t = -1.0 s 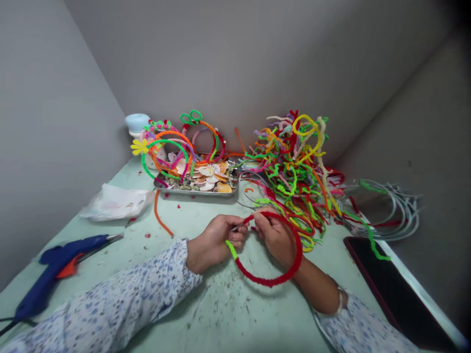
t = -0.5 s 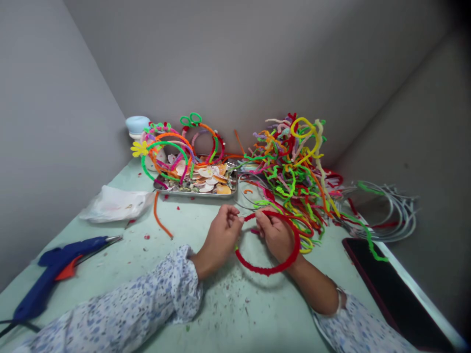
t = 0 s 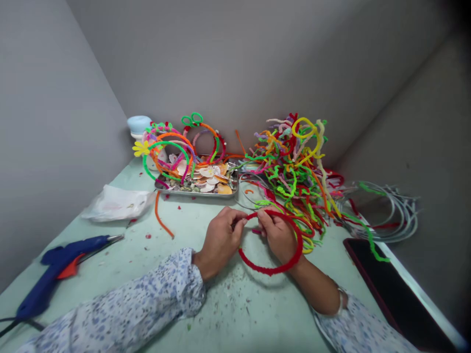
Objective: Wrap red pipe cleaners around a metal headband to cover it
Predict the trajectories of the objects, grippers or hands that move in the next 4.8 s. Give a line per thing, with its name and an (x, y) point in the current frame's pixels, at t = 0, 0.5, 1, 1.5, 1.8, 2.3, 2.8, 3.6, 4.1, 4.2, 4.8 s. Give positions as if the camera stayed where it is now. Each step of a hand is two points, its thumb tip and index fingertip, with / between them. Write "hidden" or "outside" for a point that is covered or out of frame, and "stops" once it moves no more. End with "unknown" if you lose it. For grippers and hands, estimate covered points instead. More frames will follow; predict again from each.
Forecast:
red-wrapped metal headband with green tip: (299, 249) (297, 249) (305, 251) (309, 244) (309, 231) (291, 192) (279, 178) (260, 201) (264, 201) (265, 202) (271, 206)
bent lime green pipe cleaner: (293, 186) (293, 186) (293, 186) (293, 186) (293, 186) (293, 186) (293, 186) (293, 186) (292, 196) (319, 191) (297, 205)
left hand: (244, 220)/(249, 219) (245, 223)/(247, 225) (248, 215)/(248, 222) (251, 222)/(254, 225) (251, 219)/(251, 223) (236, 202)/(237, 204) (227, 193)/(228, 194) (226, 208)/(229, 212) (229, 207)/(232, 211) (231, 208)/(233, 212) (239, 213)/(239, 215)
right hand: (261, 210)/(261, 224) (260, 212)/(259, 224) (260, 209)/(262, 225) (262, 210)/(260, 225) (264, 207)/(259, 219) (270, 205)/(261, 213) (251, 227)/(247, 227) (288, 211)/(289, 213) (304, 203)/(302, 206) (316, 197)/(312, 198) (303, 201)/(301, 209)

